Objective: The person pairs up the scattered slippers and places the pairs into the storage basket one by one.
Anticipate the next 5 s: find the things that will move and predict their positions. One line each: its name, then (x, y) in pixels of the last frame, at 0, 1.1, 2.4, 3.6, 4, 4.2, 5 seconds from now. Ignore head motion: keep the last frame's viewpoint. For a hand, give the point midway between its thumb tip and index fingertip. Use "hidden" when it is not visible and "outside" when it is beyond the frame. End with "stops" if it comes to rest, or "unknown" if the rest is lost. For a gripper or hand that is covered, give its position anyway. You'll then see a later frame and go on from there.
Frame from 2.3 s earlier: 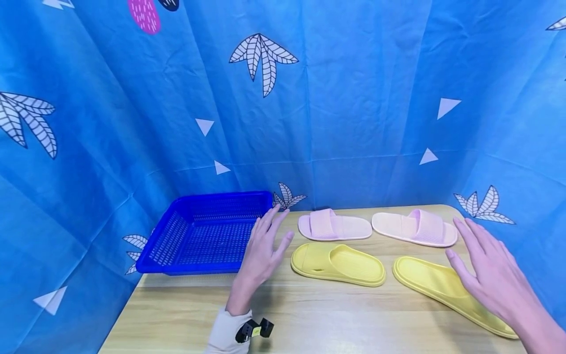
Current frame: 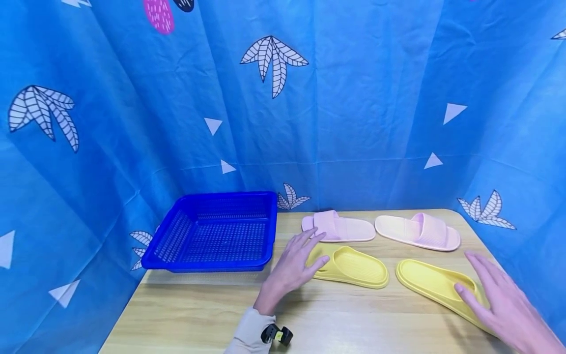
yellow slipper: (341, 266) (341, 266) (341, 266) (341, 268) (341, 267) (339, 260) (311, 243)
yellow slipper: (455, 294) (455, 294) (452, 291) (454, 290) (456, 287) (455, 280) (448, 256)
left hand: (323, 246) (327, 255) (328, 266) (328, 269) (328, 266) (323, 261) (294, 247)
right hand: (460, 269) (456, 275) (454, 293) (455, 291) (455, 287) (453, 280) (445, 255)

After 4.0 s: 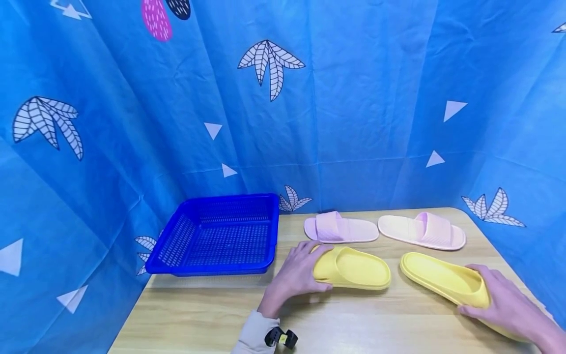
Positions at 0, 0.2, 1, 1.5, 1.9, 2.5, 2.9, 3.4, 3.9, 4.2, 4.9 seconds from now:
yellow slipper: (343, 268) (340, 262) (311, 245) (286, 239) (277, 238) (269, 240) (270, 240) (273, 240) (276, 241) (277, 242) (281, 244)
yellow slipper: (461, 288) (459, 281) (452, 257) (453, 248) (446, 245) (437, 244) (435, 243) (429, 243) (421, 245) (414, 246) (405, 250)
left hand: (329, 268) (324, 263) (295, 250) (273, 243) (263, 242) stops
right hand: (460, 288) (457, 280) (448, 255) (451, 250) (443, 247) (434, 246) (433, 245) (428, 245) (420, 247) (414, 249) (404, 252)

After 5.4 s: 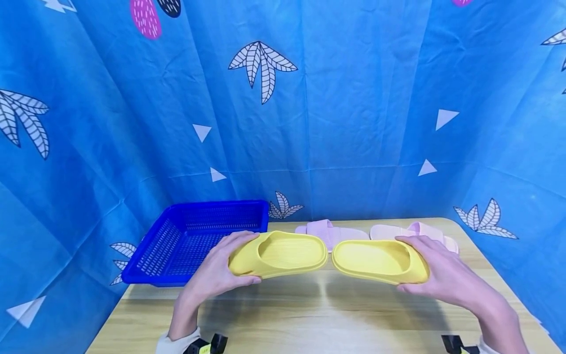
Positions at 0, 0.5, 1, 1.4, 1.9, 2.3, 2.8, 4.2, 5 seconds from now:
yellow slipper: (272, 254) (274, 255) (277, 256) (280, 258) (283, 258) (284, 257) (287, 256) (299, 260) (303, 261)
yellow slipper: (394, 263) (391, 263) (388, 265) (385, 266) (382, 266) (381, 266) (380, 264) (375, 266) (370, 266)
left hand: (257, 258) (260, 259) (263, 260) (266, 261) (268, 261) (269, 261) (272, 260) (284, 266) (287, 267)
right hand: (392, 265) (389, 267) (385, 268) (382, 268) (381, 268) (379, 270) (377, 267) (371, 269) (367, 268)

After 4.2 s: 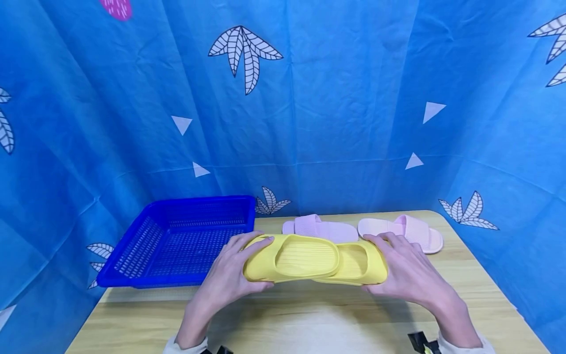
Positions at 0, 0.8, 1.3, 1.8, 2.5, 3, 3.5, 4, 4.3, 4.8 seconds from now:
yellow slipper: (286, 259) (290, 259) (291, 260) (293, 262) (300, 265) (302, 267) (304, 266) stops
yellow slipper: (363, 263) (358, 262) (356, 263) (355, 264) (352, 266) (349, 268) (347, 268) (345, 267) (342, 268) (338, 267)
left hand: (270, 265) (274, 265) (275, 266) (277, 266) (285, 270) (288, 272) (290, 272) (292, 273) stops
right hand: (359, 265) (355, 264) (352, 265) (350, 265) (346, 269) (343, 271) (340, 269) (336, 270) (335, 270) (331, 268)

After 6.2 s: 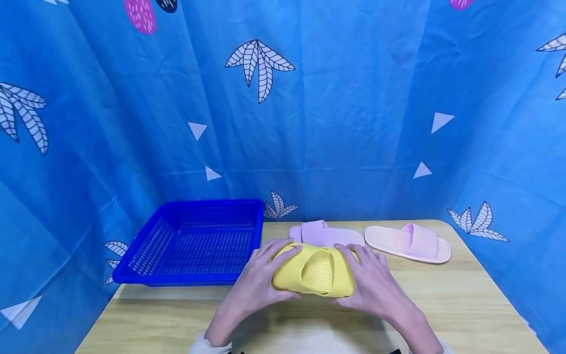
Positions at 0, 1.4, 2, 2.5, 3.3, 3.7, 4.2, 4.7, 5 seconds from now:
yellow slipper: (309, 269) (296, 261) (291, 258) (284, 252) (262, 241) (242, 227) (221, 224) (203, 222) (200, 229)
yellow slipper: (341, 272) (331, 266) (329, 264) (319, 259) (294, 247) (271, 235) (252, 231) (228, 224) (222, 228)
left hand: (298, 275) (232, 261) (204, 267) (191, 274) (188, 272) (187, 272) (188, 274) stops
right hand: (332, 275) (326, 269) (321, 266) (314, 260) (290, 249) (269, 235) (256, 233) (234, 228) (228, 234)

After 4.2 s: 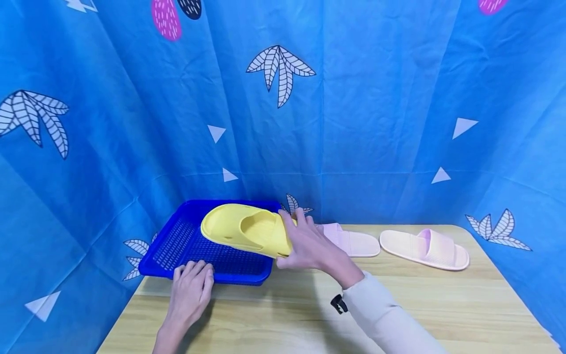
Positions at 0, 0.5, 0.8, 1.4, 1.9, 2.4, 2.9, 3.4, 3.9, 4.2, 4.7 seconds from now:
yellow slipper: (241, 227) (223, 224) (219, 231) (214, 245) (206, 251) (202, 254) stops
yellow slipper: (278, 237) (253, 229) (245, 232) (236, 244) (228, 252) (224, 256) (236, 263) stops
left hand: (207, 274) (206, 274) (206, 276) (206, 276) (206, 276) (207, 274) (207, 273) (215, 268) (228, 258) (235, 254) (251, 249)
right hand: (274, 236) (252, 230) (245, 236) (234, 244) (229, 251) (227, 253) (231, 251) (250, 249) (270, 249) (280, 251) (299, 253)

